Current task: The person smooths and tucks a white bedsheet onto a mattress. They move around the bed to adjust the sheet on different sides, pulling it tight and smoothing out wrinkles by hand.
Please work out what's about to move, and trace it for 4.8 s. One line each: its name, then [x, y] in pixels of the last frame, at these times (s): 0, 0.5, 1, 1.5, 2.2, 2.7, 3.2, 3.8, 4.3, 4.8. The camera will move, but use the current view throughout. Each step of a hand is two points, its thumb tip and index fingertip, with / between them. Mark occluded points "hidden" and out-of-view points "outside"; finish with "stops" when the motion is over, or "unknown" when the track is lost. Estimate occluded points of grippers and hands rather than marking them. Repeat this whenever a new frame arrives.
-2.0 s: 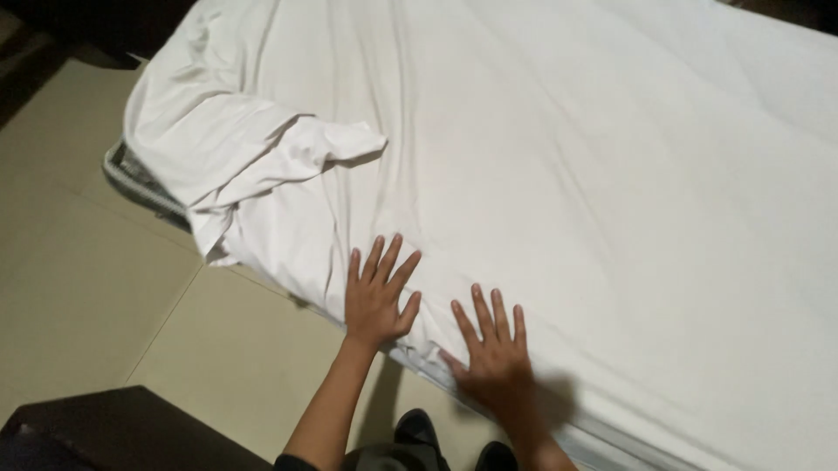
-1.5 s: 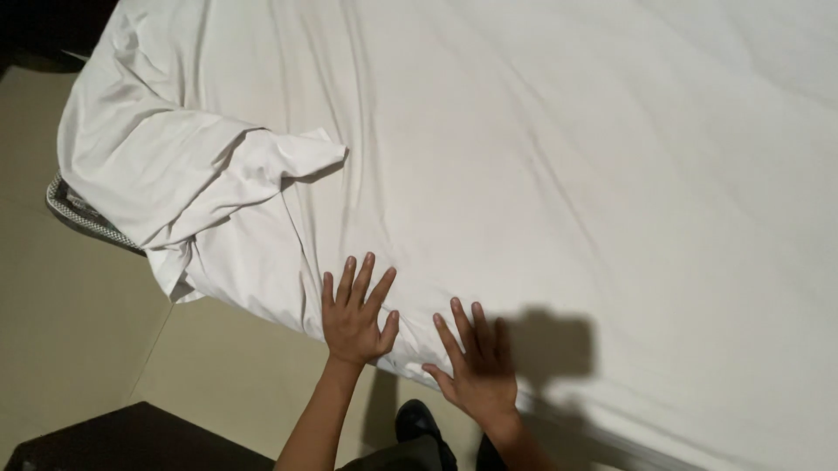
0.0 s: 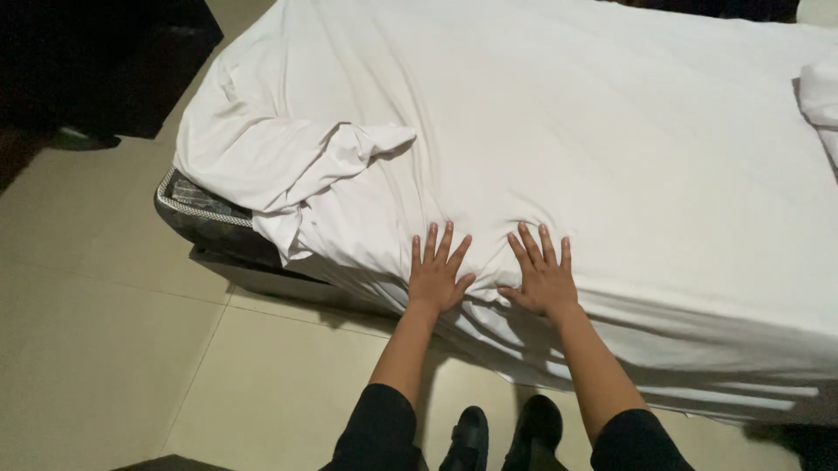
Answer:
white bedsheet: [537, 177] [507, 161] [494, 155] [479, 164] [402, 192] [428, 188] [458, 202] [555, 258] [573, 241] [548, 204]
left hand: [474, 276]/[468, 235] [459, 253]/[457, 213] [463, 240]/[460, 201] [464, 272]/[463, 222] [316, 278]/[306, 232] [342, 257]/[347, 221] [352, 252]/[355, 224] [410, 411]/[409, 346] [430, 373]/[427, 313] [430, 349]/[448, 299]
right hand: [498, 291]/[513, 234] [485, 271]/[496, 216] [487, 254]/[499, 202] [492, 274]/[504, 217] [360, 295]/[334, 242] [447, 263]/[433, 215] [438, 256]/[451, 214] [458, 423]/[481, 350] [463, 391]/[508, 332] [513, 353]/[514, 307]

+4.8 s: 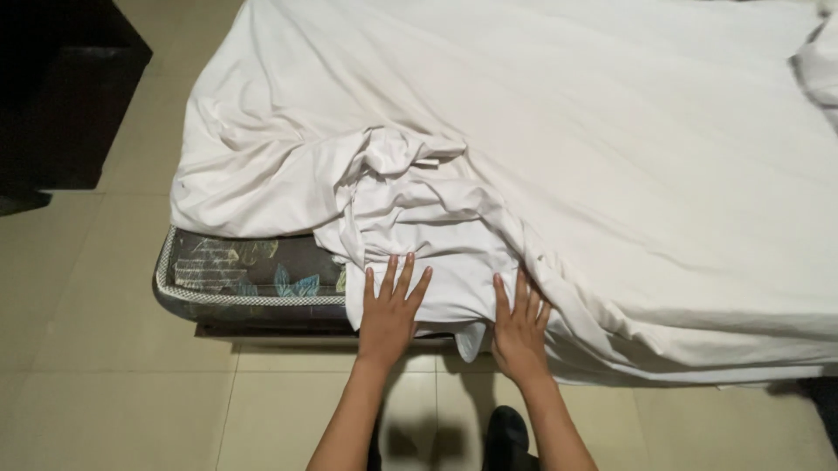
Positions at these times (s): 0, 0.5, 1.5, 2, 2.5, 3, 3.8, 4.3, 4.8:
white bedsheet: [537, 164] [527, 173] [552, 171] [530, 208] [512, 179] [521, 188] [539, 184] [582, 174] [594, 181]
left hand: [413, 317]/[430, 266] [462, 326]/[458, 261] [432, 322]/[457, 274] [402, 368]/[428, 327] [434, 378]/[425, 311] [432, 336]/[433, 283] [419, 309]/[436, 275] [435, 317]/[450, 285] [468, 299]/[465, 257]
right hand: [499, 320]/[500, 273] [492, 312]/[487, 258] [488, 331]/[475, 278] [470, 383]/[451, 332] [438, 388]/[436, 317] [452, 338]/[484, 278] [469, 335]/[478, 288] [478, 344]/[491, 296] [476, 365]/[493, 319]

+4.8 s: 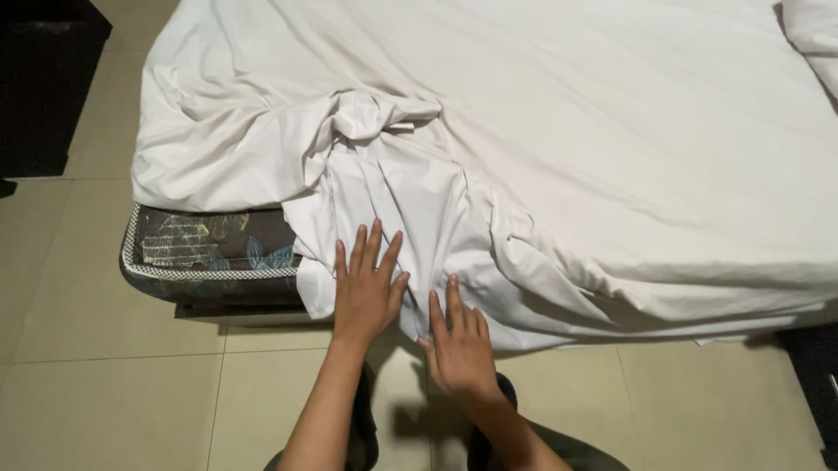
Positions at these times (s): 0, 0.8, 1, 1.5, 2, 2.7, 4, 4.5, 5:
white bedsheet: [511, 144] [498, 144] [498, 146] [497, 151] [487, 147] [486, 146] [478, 129] [483, 138] [476, 129]
left hand: [407, 274]/[398, 233] [419, 279]/[414, 238] [416, 275]/[412, 234] [412, 278]/[407, 237] [409, 278]/[403, 239] [408, 278]/[402, 238] [387, 294]/[394, 267] [387, 263]/[381, 241] [433, 255]/[404, 207]
right hand: [423, 337]/[434, 290] [471, 311]/[471, 237] [492, 295]/[471, 238] [475, 305]/[464, 243] [469, 309]/[462, 245] [462, 293]/[461, 247] [437, 304]/[428, 276] [460, 275]/[469, 240] [471, 257]/[502, 221]

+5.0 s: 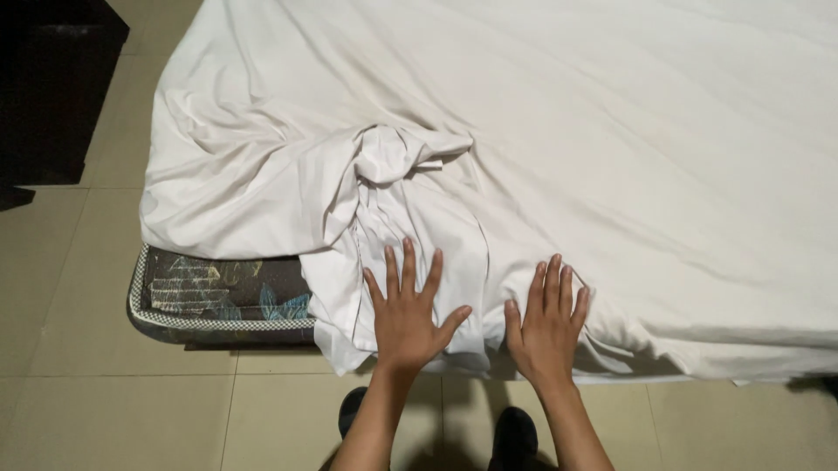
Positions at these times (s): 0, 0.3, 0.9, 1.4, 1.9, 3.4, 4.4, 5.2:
white bedsheet: [524, 164] [512, 167] [675, 324] [781, 337] [644, 234] [615, 212] [616, 272] [597, 259]
left hand: [468, 307]/[438, 251] [448, 299]/[444, 264] [445, 385]/[443, 349] [478, 369]/[480, 329] [510, 331]/[511, 293] [439, 329]/[439, 289] [475, 334]/[436, 283] [403, 342]/[391, 300]
right hand: [507, 304]/[544, 266] [515, 298]/[536, 257] [540, 398]/[543, 355] [535, 414]/[550, 366] [570, 323]/[577, 283] [489, 327]/[502, 280] [488, 341]/[511, 282] [505, 324]/[508, 275]

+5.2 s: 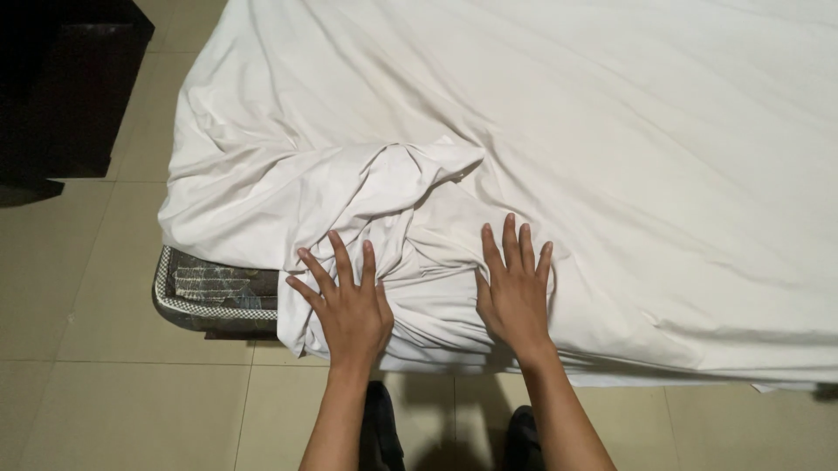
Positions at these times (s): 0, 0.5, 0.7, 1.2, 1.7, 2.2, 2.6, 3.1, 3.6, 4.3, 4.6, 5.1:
white bedsheet: [530, 170] [518, 178] [524, 176] [523, 181] [530, 160] outside outside stops
left hand: [377, 282]/[367, 238] [396, 289]/[388, 249] [382, 284]/[386, 244] [368, 285]/[364, 247] [399, 305]/[385, 261] [390, 201]/[336, 158] [268, 55]/[192, 17] [58, 24]/outside [23, 77]/[18, 3] [54, 135]/[69, 72] [27, 148]/[45, 97] [9, 143]/[19, 95]
right hand: [480, 277]/[487, 228] [453, 279]/[453, 235] [447, 280]/[440, 239] [424, 293]/[419, 254] [428, 326]/[444, 268] [441, 177]/[431, 109] outside outside [98, 107]/[141, 39] [66, 246]/[124, 214] [28, 253]/[82, 230] [0, 271]/[40, 260]

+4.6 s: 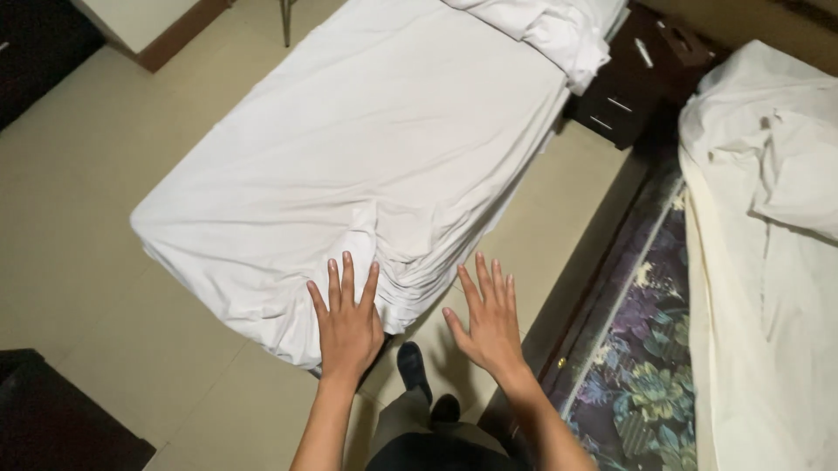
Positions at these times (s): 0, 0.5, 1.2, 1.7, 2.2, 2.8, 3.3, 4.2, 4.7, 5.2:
left hand: [369, 308]/[373, 263] [363, 315]/[372, 269] [351, 318]/[348, 275] [329, 326]/[325, 276] [329, 333]/[329, 284] [312, 373]/[311, 322] [288, 405]/[291, 346] [260, 402]/[256, 350] [293, 381]/[284, 330] [338, 333]/[323, 288]
right hand: [446, 309]/[462, 263] [449, 325]/[470, 282] [426, 339]/[456, 300] [401, 349]/[436, 312] [398, 367]/[434, 328] [395, 396]/[432, 357] [365, 423]/[403, 380] [331, 427]/[368, 386] [356, 383]/[385, 343] [370, 330]/[388, 294]

